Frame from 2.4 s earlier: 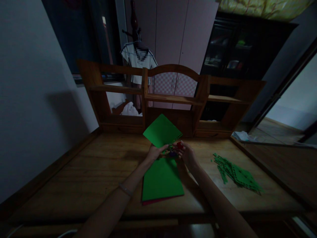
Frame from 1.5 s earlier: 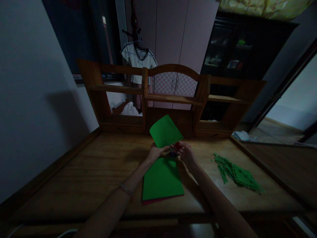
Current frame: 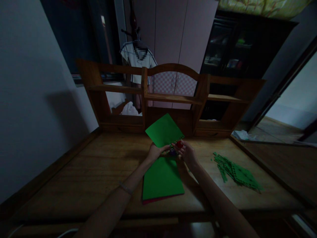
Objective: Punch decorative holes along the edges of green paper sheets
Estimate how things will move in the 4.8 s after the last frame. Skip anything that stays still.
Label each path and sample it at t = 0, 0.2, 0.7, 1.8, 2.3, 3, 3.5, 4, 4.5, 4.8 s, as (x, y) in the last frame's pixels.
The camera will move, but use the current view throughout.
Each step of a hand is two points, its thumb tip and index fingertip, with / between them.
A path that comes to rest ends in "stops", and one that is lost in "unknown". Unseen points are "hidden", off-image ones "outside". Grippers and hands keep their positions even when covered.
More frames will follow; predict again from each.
green paper sheet: (164, 132) (165, 132) (165, 132) (164, 127) (168, 129) (170, 131) (171, 130) (173, 133) (176, 136) (177, 137)
red craft hole punch: (179, 145) (179, 145) (179, 145) (178, 144) (176, 145) (175, 146) (174, 147) stops
left hand: (169, 146)/(167, 140) (169, 146)/(167, 141) (168, 143)/(166, 141) (166, 142)/(167, 144) (168, 143)/(169, 143) (168, 144)/(168, 148) (169, 144)/(171, 145) stops
right hand: (183, 143)/(181, 143) (183, 143)/(181, 142) (183, 142)/(181, 143) (179, 145)/(179, 142) (175, 148)/(175, 144) (175, 148)/(175, 144) (174, 149)/(173, 148) (172, 150)/(172, 149) stops

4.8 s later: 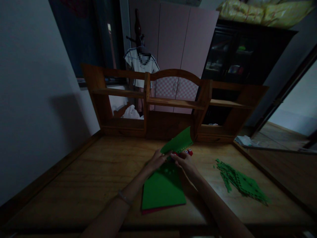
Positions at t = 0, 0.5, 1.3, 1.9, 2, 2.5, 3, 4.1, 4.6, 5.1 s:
green paper sheet: (178, 142) (176, 139) stops

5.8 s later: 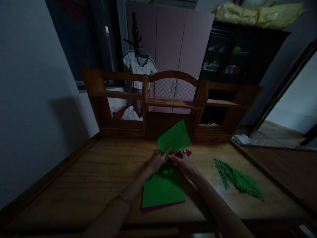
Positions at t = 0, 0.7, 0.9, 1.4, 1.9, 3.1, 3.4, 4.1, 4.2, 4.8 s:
green paper sheet: (175, 138) (168, 135) (169, 135) (169, 136) stops
red craft hole punch: (173, 156) (174, 152) (173, 152) (173, 154) (173, 154) (176, 150) stops
right hand: (171, 157)/(171, 154) (174, 153)/(176, 151) (174, 154)/(177, 151) (173, 156)/(173, 152) (172, 155)/(172, 154) (180, 148)/(176, 148) stops

